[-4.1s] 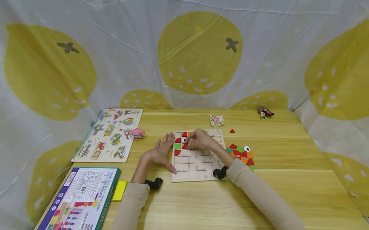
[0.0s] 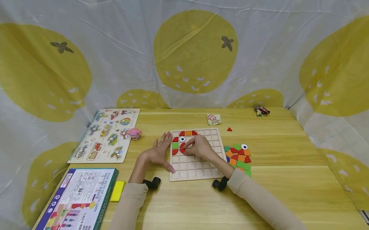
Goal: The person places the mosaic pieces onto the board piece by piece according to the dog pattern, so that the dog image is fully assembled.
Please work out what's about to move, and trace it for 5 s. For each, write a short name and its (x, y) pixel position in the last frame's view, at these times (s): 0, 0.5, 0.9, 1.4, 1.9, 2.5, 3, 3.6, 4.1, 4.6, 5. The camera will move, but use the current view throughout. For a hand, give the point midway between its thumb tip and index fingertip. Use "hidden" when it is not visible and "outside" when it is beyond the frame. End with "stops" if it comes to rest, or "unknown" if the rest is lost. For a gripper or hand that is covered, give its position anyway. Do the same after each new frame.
red triangle tile: (229, 129) (229, 129) (229, 129) (230, 129) (194, 136) (188, 139) stops
round eye tile: (244, 146) (244, 146) (244, 146) (244, 146) (244, 146) (244, 146) (244, 146) (244, 145) (243, 139) (215, 135) (195, 138)
right hand: (180, 152) (220, 141) (230, 133) (226, 131) (190, 138) (184, 140) (187, 138) (241, 143) (239, 140) (211, 137) (191, 139)

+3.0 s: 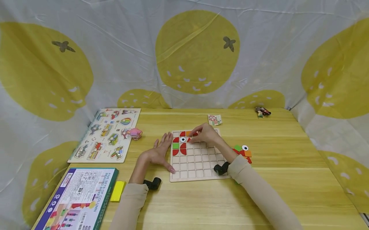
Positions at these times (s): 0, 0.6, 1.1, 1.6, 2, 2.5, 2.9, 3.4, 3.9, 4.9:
round eye tile: (245, 148) (245, 146) (244, 140) (216, 136) (196, 138) stops
red quarter-circle tile: hidden (235, 151) (235, 151) (235, 151) (235, 151) (235, 151) (235, 151) (235, 151) (235, 142) (203, 138)
right hand: (188, 138) (242, 144) (240, 141) (212, 138) (192, 140) (193, 140) (198, 136) (232, 147) (231, 144) (198, 138)

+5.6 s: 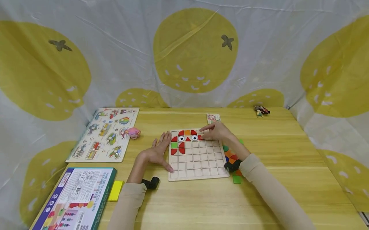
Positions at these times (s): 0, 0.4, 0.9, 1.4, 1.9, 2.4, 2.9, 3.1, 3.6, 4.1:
red quarter-circle tile: (241, 152) (241, 152) (240, 150) (237, 147) (233, 143) (210, 140) (195, 143) stops
right hand: (199, 135) (234, 140) (236, 150) (237, 148) (229, 145) (205, 142) (190, 145) (191, 145) (191, 145) (217, 142)

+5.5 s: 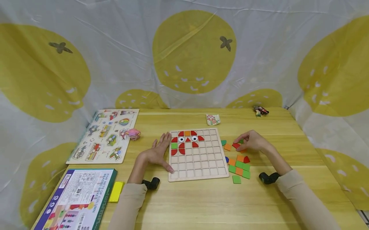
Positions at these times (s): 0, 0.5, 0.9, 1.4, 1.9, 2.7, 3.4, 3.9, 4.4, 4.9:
red quarter-circle tile: (236, 145) (235, 144) (237, 142) (235, 139) (210, 143) (195, 150) stops
orange square tile: (241, 150) (241, 150) (241, 150) (241, 150) (241, 150) (241, 150) (241, 150) (242, 148) (241, 148) (191, 150)
right hand: (232, 147) (232, 144) (233, 144) (231, 141) (207, 144) (192, 152) (212, 142) (238, 151) (235, 149) (187, 152)

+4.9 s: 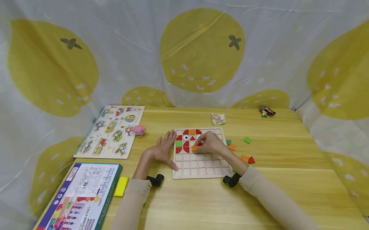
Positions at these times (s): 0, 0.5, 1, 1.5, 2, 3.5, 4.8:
green square tile: (248, 140) (248, 140) (248, 140) (248, 140) hidden (218, 140) (207, 143)
right hand: (192, 150) (189, 151) (218, 138) (237, 144) (229, 148) (217, 141) (230, 143)

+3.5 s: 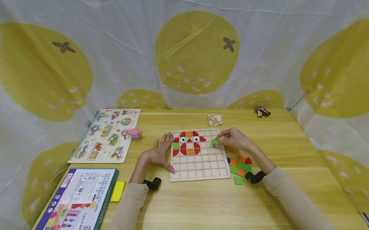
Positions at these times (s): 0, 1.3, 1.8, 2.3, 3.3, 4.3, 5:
green square tile: (215, 142) (204, 145) stops
red quarter-circle tile: (248, 161) (248, 161) (247, 158) (243, 148) (228, 147) (204, 150) (205, 150)
right hand: (214, 142) (227, 144) (245, 158) (242, 149) (224, 150) (202, 151) (235, 157)

